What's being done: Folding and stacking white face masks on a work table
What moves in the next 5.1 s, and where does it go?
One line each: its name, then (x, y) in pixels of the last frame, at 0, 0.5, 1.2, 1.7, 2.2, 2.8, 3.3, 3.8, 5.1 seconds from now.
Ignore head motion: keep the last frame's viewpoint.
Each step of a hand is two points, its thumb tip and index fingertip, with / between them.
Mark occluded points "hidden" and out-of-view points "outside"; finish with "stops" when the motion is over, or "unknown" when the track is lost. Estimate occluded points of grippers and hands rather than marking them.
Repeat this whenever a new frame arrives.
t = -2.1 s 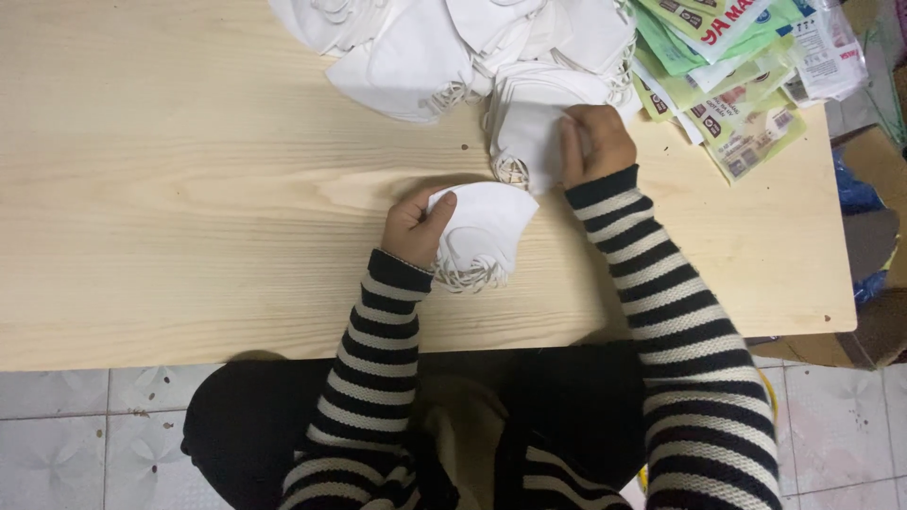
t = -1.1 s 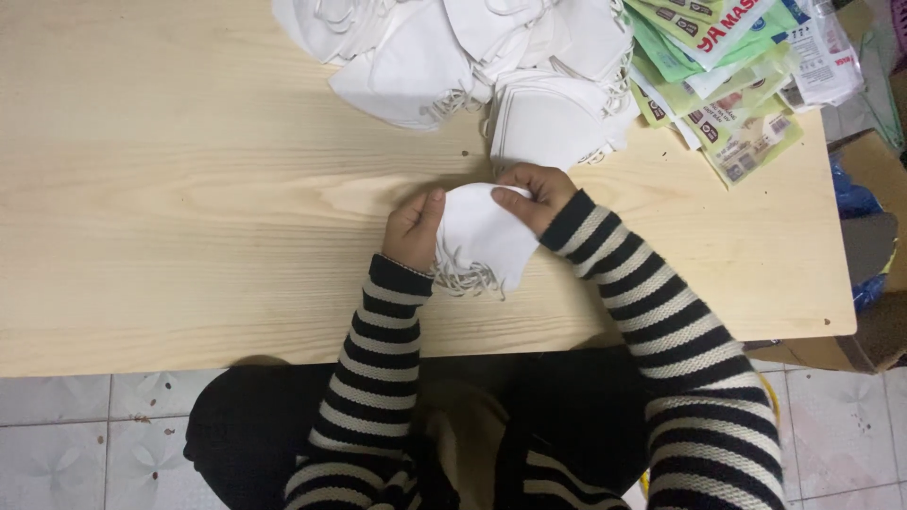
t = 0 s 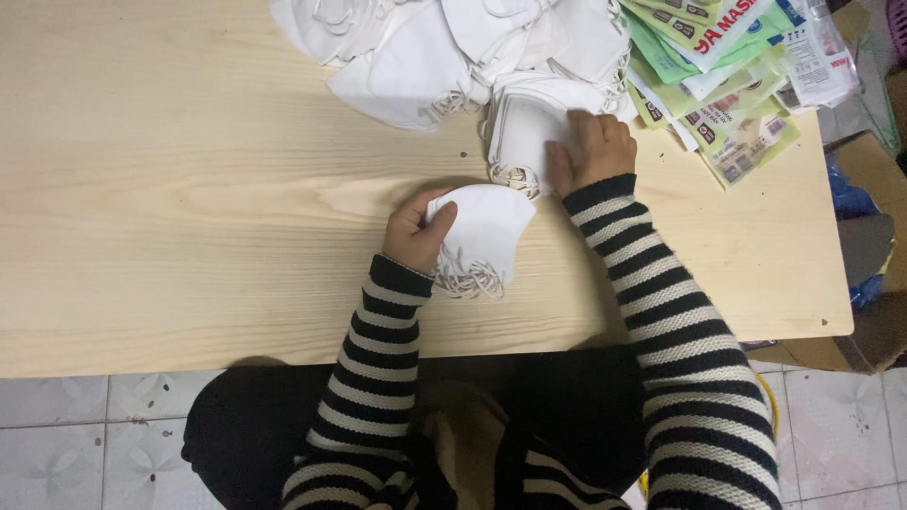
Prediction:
stack of white face masks: (478, 238) (480, 240) (477, 238) (475, 247) (480, 238) (475, 234) (472, 232) (396, 244) (455, 242)
white face mask: (533, 135) (544, 137) (478, 231) (483, 209) (485, 229) (479, 227) (486, 228) hidden hidden
white face mask: hidden hidden (542, 120) (542, 120) (542, 120) (542, 120) (534, 131) (437, 212) (505, 253)
left hand: (451, 206)/(450, 186) (446, 208)/(458, 194) (437, 188)/(456, 190) (433, 185)/(454, 198) (438, 191)/(445, 181) (442, 193)/(446, 182) (433, 194)/(435, 182) (368, 207)/(377, 194) (445, 204)/(455, 198)
right hand: (554, 146)/(572, 114) (580, 121)/(593, 101) (492, 198)/(496, 188) (515, 167)/(520, 164) (502, 186)/(506, 185) (527, 144)/(545, 110) (542, 131)/(553, 110) (412, 186)/(408, 178) (454, 211)/(454, 202)

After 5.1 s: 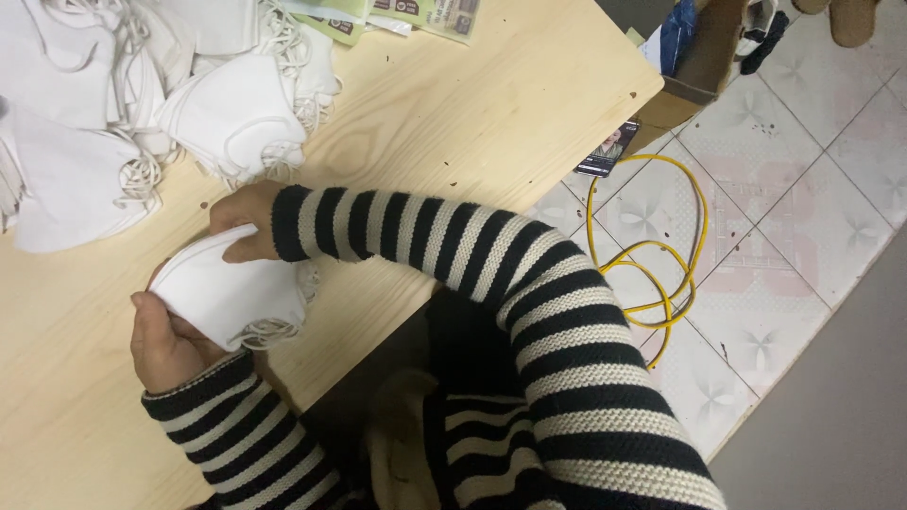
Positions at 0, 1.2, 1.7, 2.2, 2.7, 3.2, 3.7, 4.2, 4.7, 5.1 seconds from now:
stack of white face masks: (238, 290) (248, 291) (257, 280) (247, 309) (251, 289) (266, 259) (245, 251) (255, 278) (252, 273) (257, 269)
white face mask: (234, 290) (188, 316) (192, 309) hidden hidden hidden hidden hidden hidden hidden
white face mask: (234, 113) (234, 113) (252, 126) (283, 226) (290, 258) (283, 249) (248, 250) hidden hidden hidden
white face mask: hidden hidden hidden (198, 134) (198, 134) (198, 134) (178, 122) (247, 265) (242, 263) (253, 259)
left hand: (136, 292)/(184, 260) (185, 291)/(191, 270) (194, 282)/(199, 258) (170, 280)/(183, 260) (178, 280)/(194, 262) (205, 257)/(212, 246) (191, 250)/(200, 234) (183, 269)/(218, 232) (193, 269)/(205, 242) (204, 270)/(167, 252)
right hand: (226, 258)/(224, 247) (230, 161)/(211, 86) (279, 120)/(242, 109) (227, 198)/(212, 183) (243, 230)/(246, 221) (245, 111)/(211, 63) (202, 91)/(176, 80) (214, 235)/(218, 224) (196, 211)/(225, 209) (253, 144)/(213, 62)

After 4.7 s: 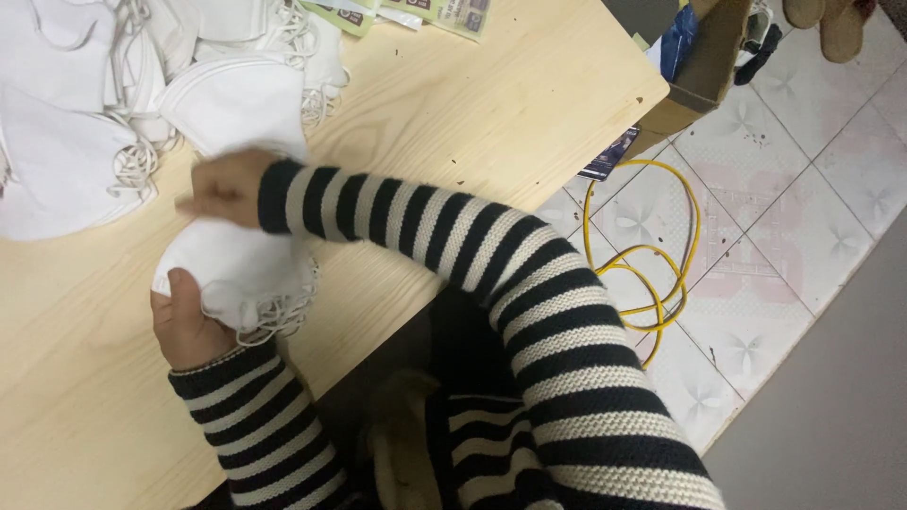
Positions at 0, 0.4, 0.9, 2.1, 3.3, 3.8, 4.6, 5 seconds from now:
stack of white face masks: (244, 276) (248, 271) (251, 269) (230, 322) (253, 306) (239, 317) (261, 300) (252, 288)
white face mask: (234, 106) (234, 106) (209, 123) (98, 365) (89, 419) (38, 457) (97, 402) (70, 403)
left hand: (178, 271)/(191, 241) (190, 272)/(148, 251) (191, 275)/(157, 254) (132, 302)/(178, 271) (184, 273)/(221, 267) (154, 283)/(192, 284) (194, 275)/(193, 259) (187, 283)/(186, 261)
right hand: (182, 206)/(214, 205) (245, 135)/(204, 43) (256, 132)/(212, 66) (233, 212)/(208, 186) (209, 289)/(183, 276) (211, 285)/(204, 274) (221, 265)/(203, 235) (234, 144)/(205, 67)

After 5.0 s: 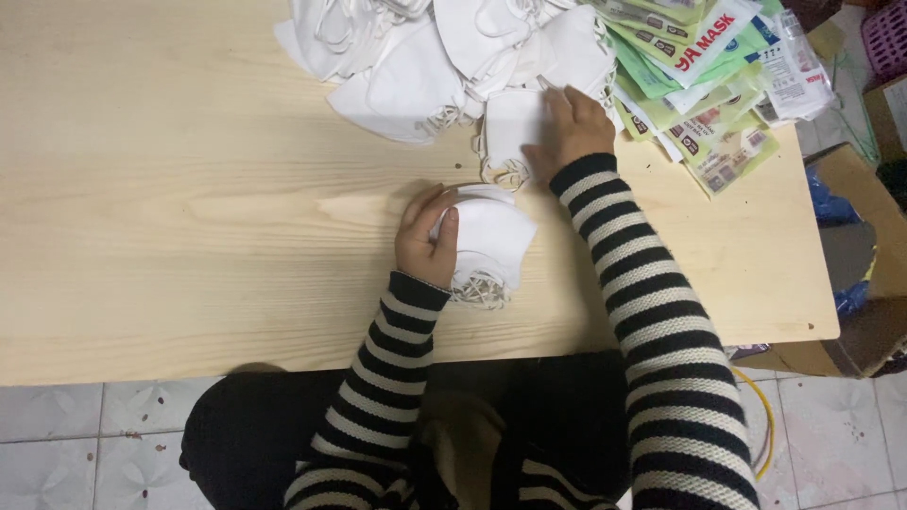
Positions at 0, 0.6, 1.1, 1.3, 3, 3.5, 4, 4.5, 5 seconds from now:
stack of white face masks: (485, 246) (488, 247) (481, 266) (479, 267) (390, 239) (431, 248) (431, 248) (455, 274) (458, 241)
white face mask: (519, 130) (530, 136) (490, 221) (486, 222) (383, 233) (381, 238) (459, 260) (474, 268) (468, 229)
left hand: (450, 212)/(458, 198) (447, 213)/(461, 204) (436, 200)/(470, 198) (429, 205)/(456, 208) (451, 208)/(462, 213) (449, 217)/(456, 221) (440, 210)/(443, 213) (419, 214)/(450, 219) (410, 215)/(415, 209)
right hand: (522, 148)/(548, 94) (557, 127)/(566, 114) (510, 190)/(511, 166) (504, 194)/(506, 170) (322, 194)/(314, 175) (372, 193)/(377, 196) (395, 209)/(391, 198) (418, 217)/(430, 184) (504, 145)/(521, 100)

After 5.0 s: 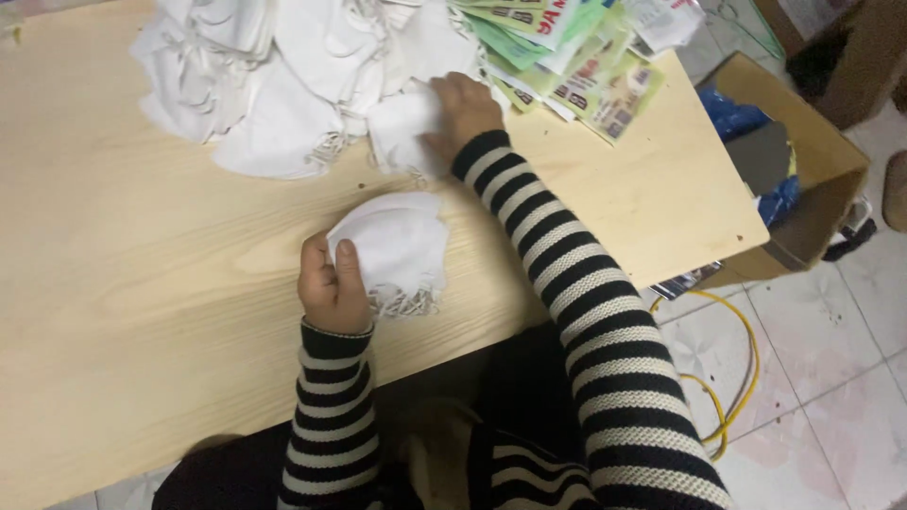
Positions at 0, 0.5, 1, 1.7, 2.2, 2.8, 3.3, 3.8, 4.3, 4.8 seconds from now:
stack of white face masks: (397, 255) (396, 249) (399, 263) (400, 246) (404, 247) (406, 257) (404, 251) (400, 264) (389, 248) (422, 132)
white face mask: (407, 130) (411, 121) (399, 226) (404, 236) (406, 235) hidden hidden hidden hidden hidden
white face mask: hidden hidden (411, 128) (414, 126) (426, 121) (409, 236) (410, 238) hidden hidden hidden
white face mask: hidden hidden hidden hidden hidden hidden (456, 138) (359, 224) (284, 228) (343, 227)
left hand: (338, 243)/(343, 234) (344, 228)/(345, 208) (326, 225)/(340, 208) (351, 223)/(345, 203) (362, 226)/(346, 201) (364, 224)/(377, 222) (369, 222)/(373, 212) (312, 231)/(309, 215) (226, 241)/(239, 232) (291, 228)/(297, 216)
right hand: (428, 137)/(432, 87) (434, 113)/(444, 97) (423, 208)/(426, 193) (431, 127)/(443, 97) (447, 110)/(456, 98) (422, 205)/(423, 203) (460, 135)/(462, 129) (422, 187)/(420, 166) (405, 264)/(391, 187) (437, 153)/(461, 68)

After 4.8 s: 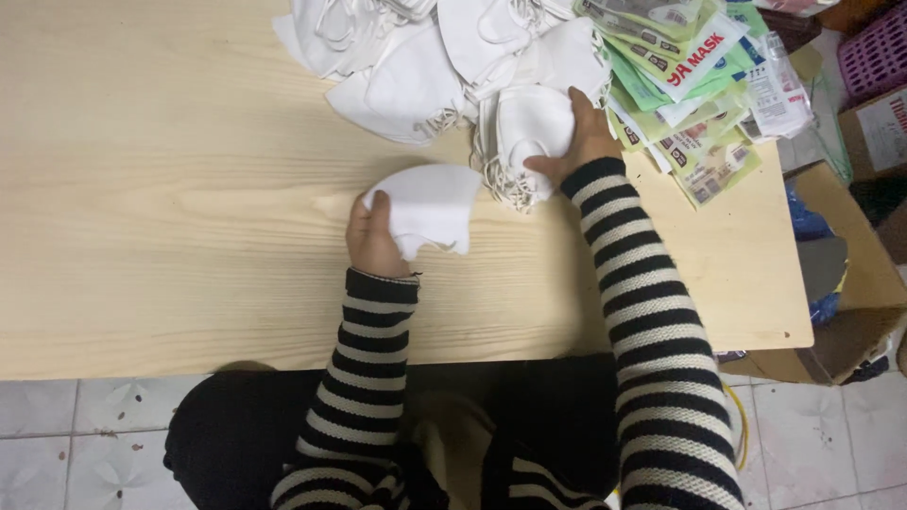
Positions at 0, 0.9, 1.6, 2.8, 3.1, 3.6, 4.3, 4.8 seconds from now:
white face mask: (427, 208) (469, 229) (456, 229) (461, 234) (460, 232) (460, 232) hidden hidden
white face mask: hidden (535, 135) (535, 135) (535, 135) (535, 135) (534, 138) (470, 231) (467, 234)
left hand: (381, 194)/(387, 186) (406, 197)/(426, 204) (420, 202)/(434, 200) (424, 205)/(438, 202) (424, 204)/(437, 202) (425, 204)/(437, 201) (422, 189)/(442, 197) (434, 200)/(445, 203)
right hand: (528, 166)/(575, 94) (491, 209)/(494, 203) (713, 401)/(750, 425) (526, 159)/(566, 91) (539, 152)/(565, 95) (551, 148)/(549, 131) (481, 225)/(483, 201) (513, 154)/(529, 128)

